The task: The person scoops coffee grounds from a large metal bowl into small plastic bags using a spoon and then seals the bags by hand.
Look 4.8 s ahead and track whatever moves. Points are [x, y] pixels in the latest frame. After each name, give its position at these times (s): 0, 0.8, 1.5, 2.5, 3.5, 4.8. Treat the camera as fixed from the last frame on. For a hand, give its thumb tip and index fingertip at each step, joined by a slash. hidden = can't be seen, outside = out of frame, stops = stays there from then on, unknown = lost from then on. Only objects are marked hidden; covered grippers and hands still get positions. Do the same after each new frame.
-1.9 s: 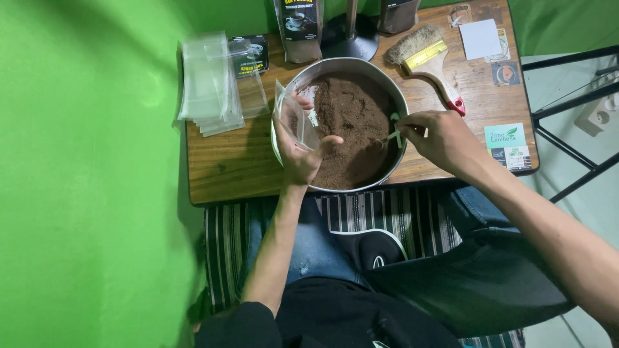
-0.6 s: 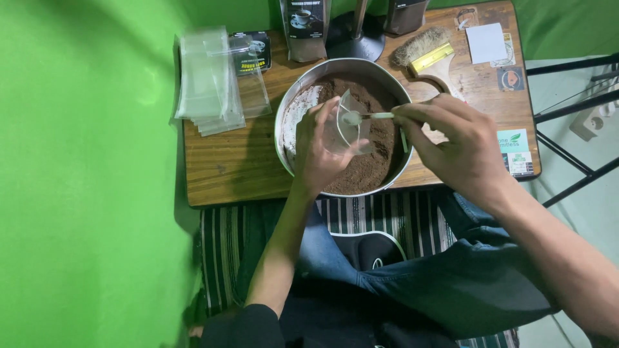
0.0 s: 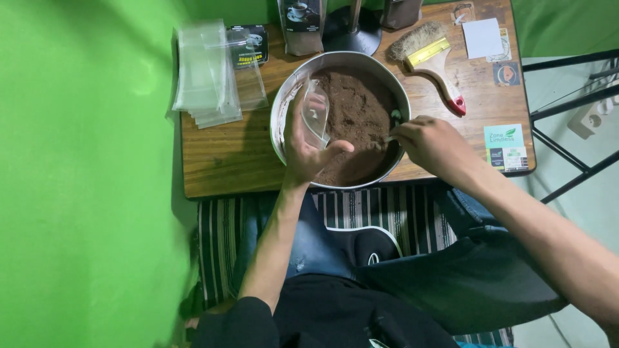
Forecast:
clear plastic zip bag: [314, 116] [341, 121] [312, 127] [331, 124] [306, 117] [331, 119]
small pale green spoon: [389, 139] [401, 93] [397, 112] [398, 95] [387, 136] [372, 91]
left hand: [353, 152]/[304, 86] [366, 144]/[335, 93] [343, 129]/[306, 92] [349, 131]/[326, 93] [336, 163]/[300, 83] [362, 148]/[322, 90]
right hand: [397, 139]/[394, 139] [438, 93]/[436, 81] [423, 104]/[415, 96] [430, 85]/[427, 82] [394, 135]/[390, 136] [409, 98]/[405, 85]

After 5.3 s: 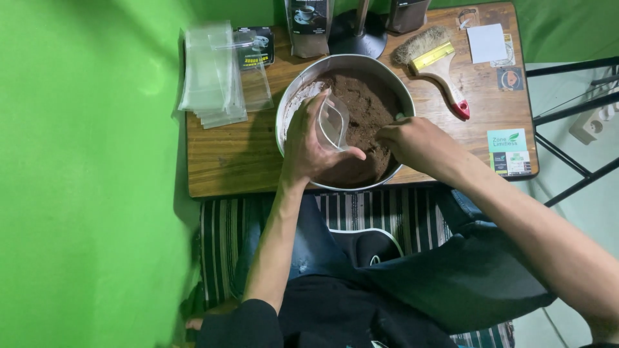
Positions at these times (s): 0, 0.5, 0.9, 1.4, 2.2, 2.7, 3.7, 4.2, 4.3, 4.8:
small pale green spoon: [387, 103] [394, 110] [360, 113] [400, 123] [405, 100] [377, 98] [407, 106] [355, 107] [368, 100] [388, 142]
left hand: [365, 168]/[322, 90] [364, 156]/[327, 93] [369, 155]/[330, 92] [363, 144]/[329, 95] [365, 144]/[329, 92] [365, 150]/[330, 90] stops
right hand: [387, 143]/[381, 145] [425, 101]/[421, 99] [391, 120]/[380, 110] [421, 118]/[411, 111] [440, 96]/[436, 89] [411, 105]/[405, 92] [438, 99]/[433, 94] [383, 125]/[376, 109] [399, 115]/[395, 104] [393, 141]/[391, 141]

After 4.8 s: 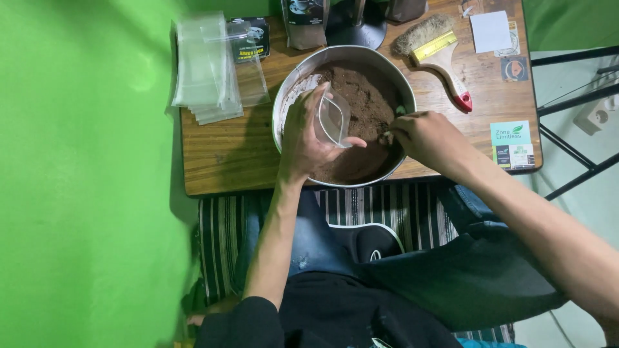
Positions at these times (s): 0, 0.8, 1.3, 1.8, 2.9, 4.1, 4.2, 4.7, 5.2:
clear plastic zip bag: [332, 119] [342, 116] [295, 113] [349, 115] [345, 91] [361, 108] [360, 117] [364, 117] [352, 103]
small pale green spoon: [389, 136] [362, 108] [391, 137] hidden hidden hidden hidden hidden hidden
left hand: [365, 148]/[318, 86] [368, 149]/[333, 86] [324, 135]/[292, 75] [345, 122]/[370, 65] [347, 147]/[331, 101] [356, 141]/[355, 123] [355, 138]/[355, 123] [357, 137]/[359, 122] [351, 135]/[337, 99]
right hand: [394, 135]/[392, 135] [392, 116]/[385, 104] [405, 131]/[401, 135] [357, 155]/[353, 100] [345, 151]/[347, 132] [355, 138]/[360, 127] [351, 142]/[356, 127] [362, 135]/[361, 122] [351, 150]/[349, 121]

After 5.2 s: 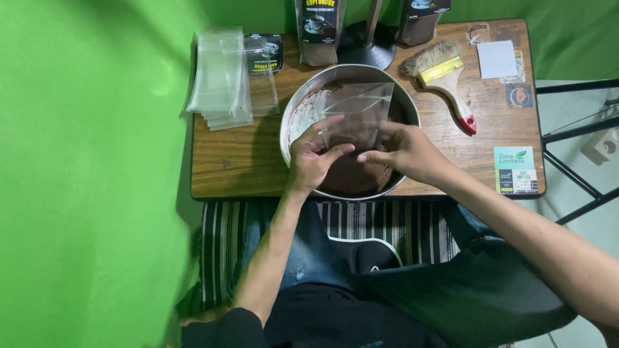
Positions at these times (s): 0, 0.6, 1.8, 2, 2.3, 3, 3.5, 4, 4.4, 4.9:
clear plastic zip bag: [356, 118] [358, 149] [355, 120] [354, 118] [350, 125] [350, 125] [356, 109] stops
left hand: [354, 149]/[342, 114] [361, 158]/[356, 146] [354, 151]/[354, 141] [354, 149]/[353, 138] [353, 150]/[353, 135] [339, 141]/[343, 132] [365, 159]/[355, 143] [359, 160]/[356, 151] [359, 158]/[357, 144] [358, 157]/[355, 139]
right hand: [353, 163]/[352, 135] [360, 166]/[354, 123] [359, 149]/[355, 128] [357, 145]/[352, 125] [355, 148]/[352, 127] [354, 157]/[349, 118] [350, 160]/[354, 147] [355, 156]/[359, 143] [357, 152]/[362, 144] [356, 157]/[359, 147]

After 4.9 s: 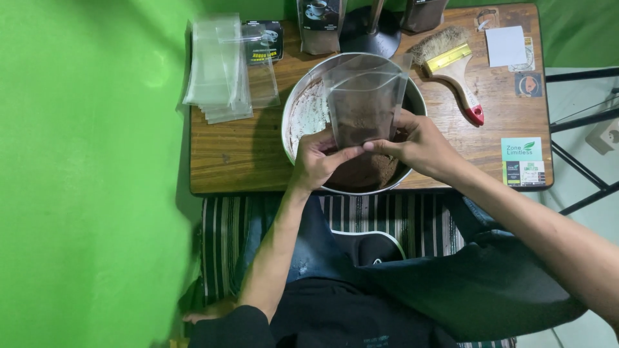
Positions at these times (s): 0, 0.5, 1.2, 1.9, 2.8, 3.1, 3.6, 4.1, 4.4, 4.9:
clear plastic zip bag: [365, 103] [364, 104] [364, 117] [358, 120] [353, 109] [357, 107] [358, 115] [360, 117] [355, 114] [360, 123]
left hand: [365, 152]/[361, 133] [362, 152]/[359, 134] [360, 147]/[360, 133] [361, 143]/[361, 127] [357, 147]/[354, 117] [364, 155]/[356, 109] [363, 153]/[354, 112] [359, 147]/[355, 128] [360, 152]/[357, 131] [363, 153]/[360, 133]
right hand: [362, 152]/[366, 142] [363, 150]/[367, 138] [363, 148]/[367, 137] [363, 146]/[361, 130] [352, 158]/[353, 151] [358, 151]/[358, 154] [359, 145]/[360, 144] [363, 145]/[365, 130] stops

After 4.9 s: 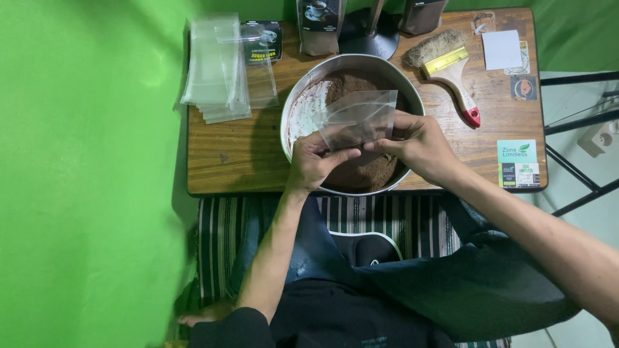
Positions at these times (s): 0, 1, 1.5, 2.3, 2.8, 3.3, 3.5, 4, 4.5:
clear plastic zip bag: [359, 124] [359, 125] [356, 128] [357, 130] [356, 129] [355, 116] [352, 113] [348, 134] [367, 118]
left hand: [362, 154]/[359, 134] [359, 151]/[357, 126] [348, 142]/[351, 135] [346, 142]/[351, 132] [345, 140]/[349, 132] [358, 154]/[348, 117] [360, 149]/[354, 129] [362, 147]/[353, 119] [356, 146]/[351, 128]
right hand: [363, 147]/[361, 130] [361, 147]/[360, 137] [360, 144]/[359, 135] [364, 142]/[366, 137] [367, 140]/[367, 137] [365, 131]/[361, 116] [362, 139]/[359, 110] [362, 167]/[358, 111] [360, 150]/[360, 113]

